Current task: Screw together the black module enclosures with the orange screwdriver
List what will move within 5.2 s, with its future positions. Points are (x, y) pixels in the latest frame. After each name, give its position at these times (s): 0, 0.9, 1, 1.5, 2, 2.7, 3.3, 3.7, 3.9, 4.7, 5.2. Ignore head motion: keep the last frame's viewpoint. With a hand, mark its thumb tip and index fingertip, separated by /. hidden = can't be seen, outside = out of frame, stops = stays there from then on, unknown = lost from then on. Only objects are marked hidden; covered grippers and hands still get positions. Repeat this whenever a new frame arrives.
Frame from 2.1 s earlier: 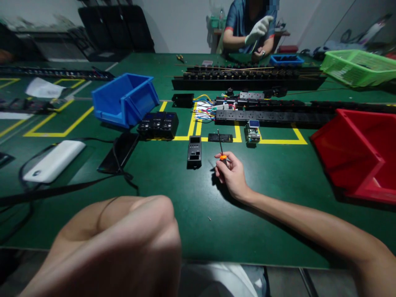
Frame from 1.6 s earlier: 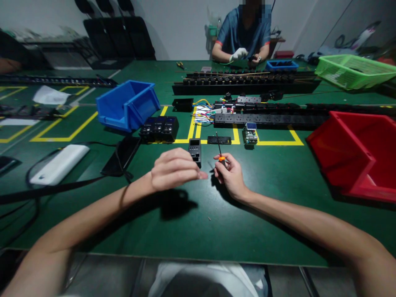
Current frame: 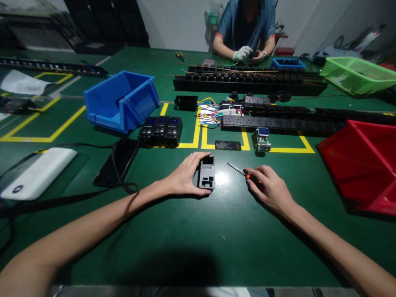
black module enclosure: (207, 172) (207, 173) (207, 174) (207, 174) (206, 174) (206, 174) (207, 182) (207, 178) stops
flat black cover plate: (228, 145) (228, 145) (228, 145) (228, 145) (228, 145) (229, 144) (233, 187) (218, 215) (217, 218) (216, 217) (206, 222)
left hand: (210, 193)/(212, 154) (210, 193)/(213, 157) (210, 193)/(213, 158) (210, 193)/(213, 158) (210, 193)/(213, 157) (210, 194)/(213, 159) (214, 199)/(218, 174) (225, 240)/(223, 218) (222, 230)/(222, 216) (221, 225)/(216, 211) (213, 213)/(225, 205)
right hand: (251, 181)/(246, 170) (226, 238)/(221, 234) (226, 241)/(224, 240) (234, 158)/(232, 156) (232, 133)/(231, 133) (237, 149)/(234, 145) (242, 195)/(230, 198) (231, 234)/(226, 234) (230, 225)/(229, 222) (225, 224)/(225, 226) (246, 189)/(246, 179)

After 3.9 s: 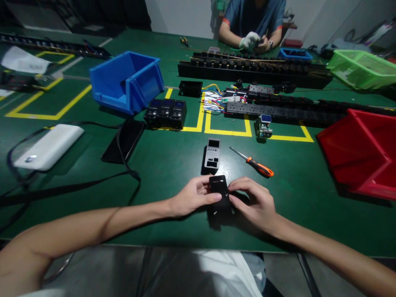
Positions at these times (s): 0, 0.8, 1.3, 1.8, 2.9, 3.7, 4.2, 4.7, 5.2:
orange and black screwdriver: (254, 163) (254, 163) (251, 161) (246, 175) (237, 189) (236, 191) (237, 190) (239, 185) (239, 181)
flat black cover plate: (219, 191) (217, 188) (208, 192) (198, 179) (199, 181) (200, 178) (200, 181) (200, 179) (199, 178)
left hand: (224, 198)/(224, 189) (222, 195)/(218, 186) (216, 186)/(227, 181) (203, 172)/(219, 168) (201, 181)/(213, 171) (202, 181)/(210, 168) (205, 183)/(214, 172) (204, 180)/(212, 171) (202, 179)/(212, 168)
right hand: (231, 196)/(230, 191) (226, 196)/(226, 197) (246, 169)/(247, 160) (243, 177)/(242, 176) (234, 192)/(233, 191) (234, 192)/(232, 197) (234, 193)/(232, 191) (247, 172)/(238, 178) (241, 183)/(241, 181)

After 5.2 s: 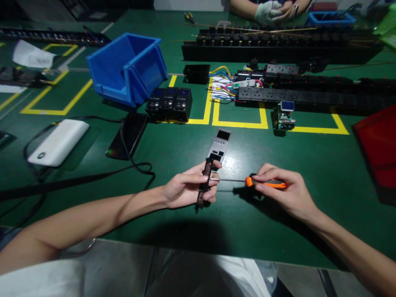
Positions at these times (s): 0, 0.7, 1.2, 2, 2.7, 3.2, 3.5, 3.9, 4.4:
orange and black screwdriver: (251, 182) (253, 178) (251, 179) (250, 181) (250, 184) (247, 186) (247, 186) (251, 181) (262, 163)
flat black cover plate: (204, 182) (204, 182) (204, 181) (203, 181) (203, 182) (203, 183) (204, 183) (205, 183) (210, 193)
left hand: (208, 181)/(220, 168) (208, 177)/(222, 166) (209, 178)/(222, 168) (208, 175)/(220, 167) (207, 176)/(219, 168) (208, 178)/(220, 170) (206, 178)/(220, 170) (207, 178)/(216, 170) (222, 202)/(219, 181)
right hand: (255, 187)/(255, 184) (261, 176)/(260, 183) (262, 171)/(251, 177) (258, 178)/(261, 189) (250, 192)/(255, 185) (250, 186)/(247, 192) (250, 187)/(248, 191) (253, 184)/(253, 186) (260, 169)/(265, 163)

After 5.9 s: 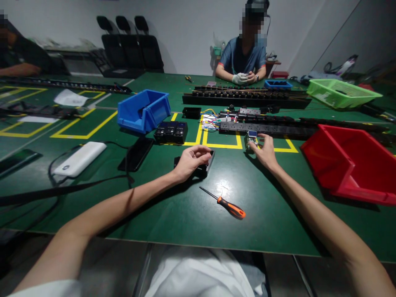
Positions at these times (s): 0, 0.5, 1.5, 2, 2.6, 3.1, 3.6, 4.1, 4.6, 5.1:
black module enclosure: (206, 163) (208, 165) (208, 165) (209, 164) (206, 161) (210, 158) (214, 165) (214, 172) (215, 175) (214, 176)
green circuit board with display: (252, 141) (251, 141) (230, 161) (232, 163) (230, 165) (234, 160) (234, 162) (231, 161) stops
left hand: (211, 155)/(209, 152) (202, 150)/(195, 158) (208, 174)/(215, 164) (206, 179)/(220, 169) (207, 175)/(207, 167) (211, 160)/(209, 143) (217, 156)/(223, 160) (218, 161)/(224, 161) stops
right hand: (250, 143)/(256, 136) (249, 150)/(255, 136) (233, 169)/(234, 158) (232, 172)/(234, 163) (231, 173)/(231, 165) (234, 168)/(237, 162) (235, 172)/(238, 163) (235, 171)/(235, 159) (237, 171)/(231, 161) (237, 173)/(231, 162)

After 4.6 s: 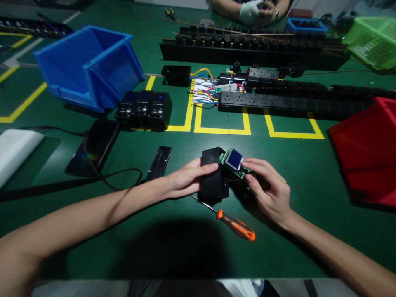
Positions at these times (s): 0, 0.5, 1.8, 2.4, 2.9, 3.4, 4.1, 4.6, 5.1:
green circuit board with display: (238, 166) (236, 166) (241, 160) (236, 161) (240, 166) (239, 164) (245, 167) (249, 174) (241, 179)
left hand: (220, 166)/(226, 161) (219, 167)/(226, 161) (217, 163)/(226, 155) (207, 154)/(219, 156) (211, 159)/(219, 160) (211, 159)/(223, 160) (217, 168)/(223, 157) (219, 188)/(221, 158) (222, 199)/(223, 166)
right hand: (247, 178)/(241, 165) (247, 180)/(241, 169) (255, 165)/(253, 153) (246, 179)/(245, 164) (247, 179)/(256, 154) (246, 172)/(244, 152) (251, 170)/(247, 156) (252, 195)/(274, 168) (243, 201)/(257, 180)

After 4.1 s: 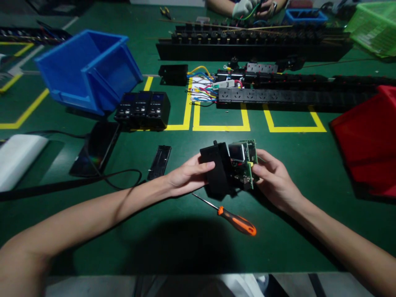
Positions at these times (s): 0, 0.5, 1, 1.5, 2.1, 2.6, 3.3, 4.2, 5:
black module enclosure: (217, 169) (217, 169) (215, 174) (214, 173) (215, 173) (224, 165) stops
green circuit board with display: (244, 163) (248, 169) (240, 175) (236, 176) (236, 177) (232, 181) stops
left hand: (216, 165)/(222, 154) (218, 184)/(220, 155) (221, 195)/(222, 163) (222, 194)/(220, 165) (224, 191)/(220, 163) (223, 187)/(218, 167) (224, 188)/(217, 164) (223, 187)/(217, 166) (223, 184)/(219, 165)
right hand: (250, 166)/(246, 152) (251, 190)/(272, 162) (242, 197)/(256, 174) (238, 195)/(248, 179) (240, 192)/(248, 178) (246, 188)/(240, 186) (245, 184)/(250, 181) (251, 181)/(252, 177) (249, 182)/(253, 180)

